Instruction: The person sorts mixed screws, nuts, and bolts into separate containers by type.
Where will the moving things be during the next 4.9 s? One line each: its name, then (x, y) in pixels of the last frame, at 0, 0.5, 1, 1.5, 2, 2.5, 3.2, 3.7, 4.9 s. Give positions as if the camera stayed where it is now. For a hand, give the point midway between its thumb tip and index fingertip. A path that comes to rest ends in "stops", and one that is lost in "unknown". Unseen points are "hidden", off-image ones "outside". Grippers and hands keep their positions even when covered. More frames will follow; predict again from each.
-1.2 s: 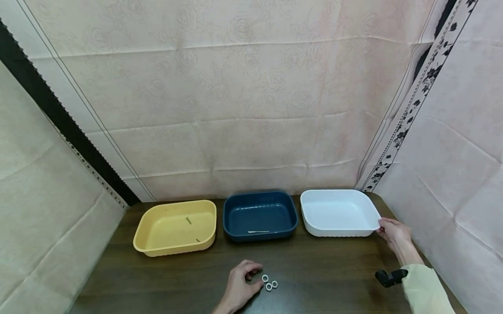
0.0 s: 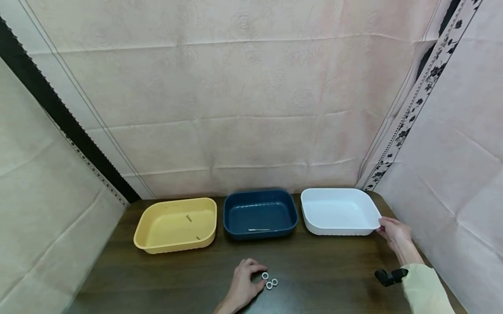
silver hex nut: (265, 276) (264, 273) (265, 262) (270, 253) (279, 243) (290, 232) (307, 225) (311, 217) hidden
left hand: (266, 276) (265, 274) (265, 262) (270, 254) (280, 243) (291, 233) (307, 225) (313, 217) (310, 205)

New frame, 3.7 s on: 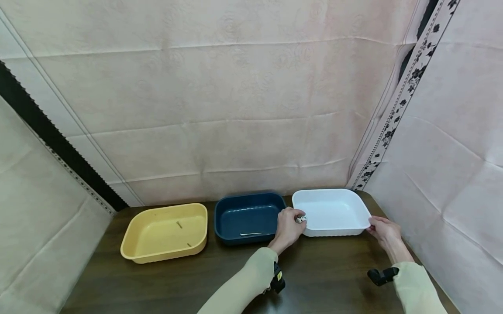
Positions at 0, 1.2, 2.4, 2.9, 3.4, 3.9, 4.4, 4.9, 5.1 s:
left hand: (304, 218) (301, 207) (268, 237) (261, 250) (257, 265) (259, 276) (261, 279) stops

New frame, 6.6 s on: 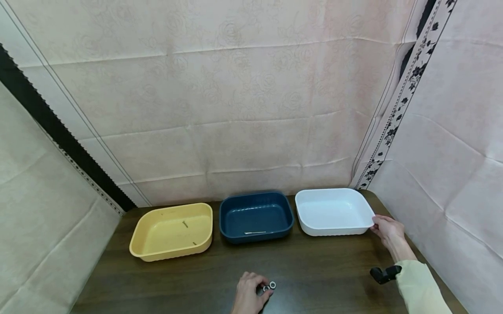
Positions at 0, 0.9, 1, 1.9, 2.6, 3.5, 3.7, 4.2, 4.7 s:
silver hex nut: (266, 288) (270, 260) (272, 256) (295, 230) (307, 219) hidden hidden hidden hidden
left hand: (270, 290) (273, 260) (275, 257) (297, 231) (311, 218) (315, 216) (311, 216) (301, 221) (296, 229)

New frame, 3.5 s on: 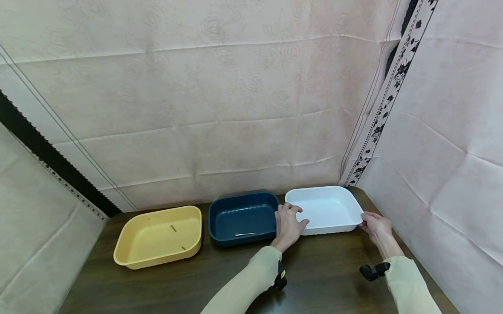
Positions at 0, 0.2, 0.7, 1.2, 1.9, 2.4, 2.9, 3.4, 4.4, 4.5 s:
left hand: (304, 216) (301, 216) (291, 221) (285, 230) (271, 251) (265, 265) (263, 274) (264, 282) (267, 287) (267, 287)

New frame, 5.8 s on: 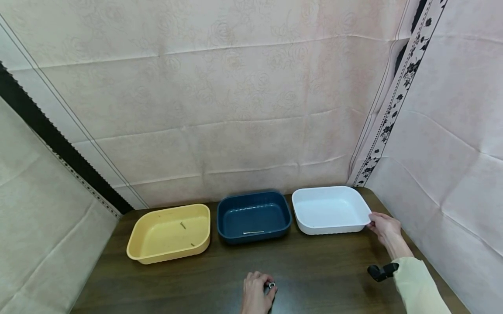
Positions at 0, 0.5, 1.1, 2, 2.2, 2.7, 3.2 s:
silver hex nut: (271, 285) (276, 268) (285, 242) (301, 222) (304, 219) (306, 219) hidden
left hand: (275, 286) (279, 268) (288, 242) (304, 221) (307, 218) (309, 217) (309, 214)

